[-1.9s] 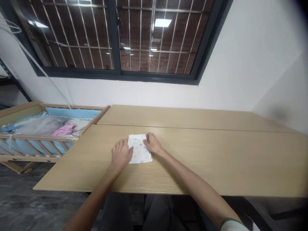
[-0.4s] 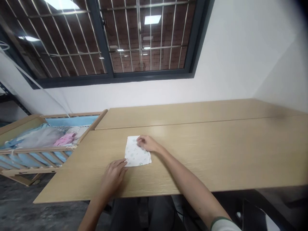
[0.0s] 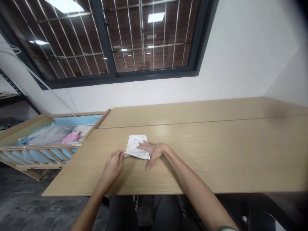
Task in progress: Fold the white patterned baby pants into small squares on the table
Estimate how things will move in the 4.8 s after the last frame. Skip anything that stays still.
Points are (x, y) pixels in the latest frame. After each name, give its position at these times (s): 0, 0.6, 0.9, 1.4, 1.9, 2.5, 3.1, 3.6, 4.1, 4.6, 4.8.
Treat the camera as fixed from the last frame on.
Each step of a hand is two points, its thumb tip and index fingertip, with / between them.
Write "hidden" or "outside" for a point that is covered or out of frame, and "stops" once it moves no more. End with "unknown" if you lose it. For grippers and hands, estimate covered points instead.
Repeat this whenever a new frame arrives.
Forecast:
white patterned baby pants: (137, 147) (137, 143) (137, 142) (136, 146) (136, 147) (132, 147) (136, 146) (133, 141) (141, 148) (138, 150) (140, 147)
left hand: (124, 153)/(126, 154) (133, 152)/(133, 150) (132, 147)/(129, 140) (129, 147)/(127, 141) (129, 145)/(126, 143) (140, 152)/(137, 141) (138, 153)/(133, 141) (131, 147)/(131, 142) (138, 156)/(132, 148) (154, 166)/(146, 154) (156, 169)/(151, 160)
right hand: (149, 168)/(137, 148) (142, 139)/(141, 138) (144, 139)/(145, 129) (141, 141)/(139, 139) (140, 141)/(139, 139) (134, 145)/(131, 138) (139, 143)/(138, 134) (141, 143)/(137, 138) (138, 137)/(142, 131) (136, 146)/(133, 137) (132, 165)/(125, 160)

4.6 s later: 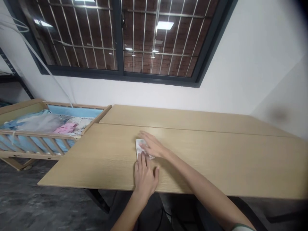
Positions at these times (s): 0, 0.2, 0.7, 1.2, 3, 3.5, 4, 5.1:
white patterned baby pants: (141, 148) (143, 146) (143, 150) (143, 154) outside outside (94, 189) (144, 152)
left hand: (155, 165)/(148, 153) (157, 169)/(152, 159) (156, 167)/(148, 154) (141, 156)/(136, 151) outside/(64, 222) unknown
right hand: (140, 145)/(137, 135) (136, 162)/(129, 157) (140, 141)/(138, 135) (143, 146)/(145, 143) (80, 187)/(81, 191) outside/(79, 216) (148, 159)/(140, 150) (154, 132)/(154, 132)

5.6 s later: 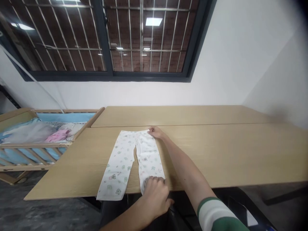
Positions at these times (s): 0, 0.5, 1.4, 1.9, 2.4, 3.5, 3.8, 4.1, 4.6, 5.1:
white patterned baby pants: (140, 155) (132, 153) (114, 166) (119, 168) (124, 161) (138, 159) (140, 153) (142, 151) (138, 145) (139, 152)
left hand: (175, 204)/(166, 190) (154, 182)/(156, 189) (107, 198)/(105, 189) unknown
right hand: (148, 132)/(149, 131) (146, 128)/(148, 125) (103, 145)/(103, 137) (112, 163)/(107, 154) (124, 137)/(122, 131) (149, 184)/(138, 182) (143, 138)/(142, 134) (143, 137)/(142, 132) (132, 158)/(125, 152) (139, 141)/(136, 137)

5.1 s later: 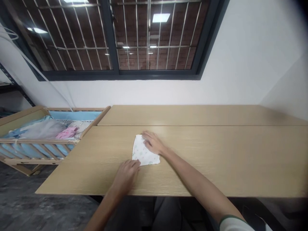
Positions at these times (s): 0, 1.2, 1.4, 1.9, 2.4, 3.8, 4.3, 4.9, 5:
white patterned baby pants: (144, 152) (144, 139) (145, 136) (144, 139) (146, 139) (148, 142) (145, 140) stops
left hand: (138, 167)/(141, 164) (140, 136)/(137, 130) (148, 143)/(143, 131) (145, 145)/(138, 133) (144, 144)/(144, 137) (144, 146)/(144, 142) (146, 148)/(148, 147) stops
right hand: (144, 141)/(141, 137) (150, 136)/(151, 129) (143, 144)/(140, 134) (147, 146)/(146, 135) (149, 142)/(147, 135) (152, 138)/(152, 133) (146, 143)/(142, 138) (147, 141)/(144, 137) (147, 141)/(145, 136)

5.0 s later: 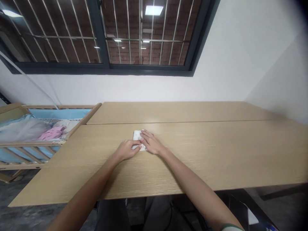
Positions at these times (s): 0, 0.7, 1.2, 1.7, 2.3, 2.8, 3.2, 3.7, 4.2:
white patterned baby pants: (139, 139) (139, 139) (139, 140) (139, 139) (139, 139) (141, 140) (142, 144) (141, 143) (141, 142)
left hand: (140, 146)/(143, 144) (140, 144)/(142, 145) (140, 144)/(142, 146) (140, 144)/(142, 145) (141, 150)/(142, 144) (140, 147)/(142, 143) (140, 142)/(141, 142) (142, 153)/(142, 149) (140, 147)/(140, 147)
right hand: (141, 139)/(138, 134) (140, 140)/(138, 134) (140, 140)/(138, 135) (140, 140)/(139, 134) (142, 139)/(142, 132) (144, 138)/(145, 136) (142, 139)/(140, 133) (146, 137)/(145, 129) (141, 145)/(142, 134)

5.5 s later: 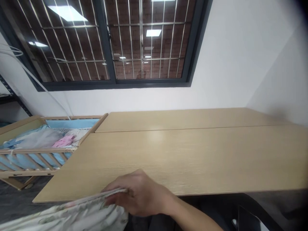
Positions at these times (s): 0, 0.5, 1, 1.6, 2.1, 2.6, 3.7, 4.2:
white patterned baby pants: (82, 216) (138, 156) (138, 157) (147, 161) (138, 157) (132, 157) (122, 160) (123, 167)
right hand: (109, 200)/(100, 200) (152, 130)/(152, 132) (153, 135)/(153, 135) (153, 134)/(154, 133) (153, 134)/(154, 133) (147, 129)/(149, 127) (99, 198)/(88, 183) (124, 142)/(124, 136)

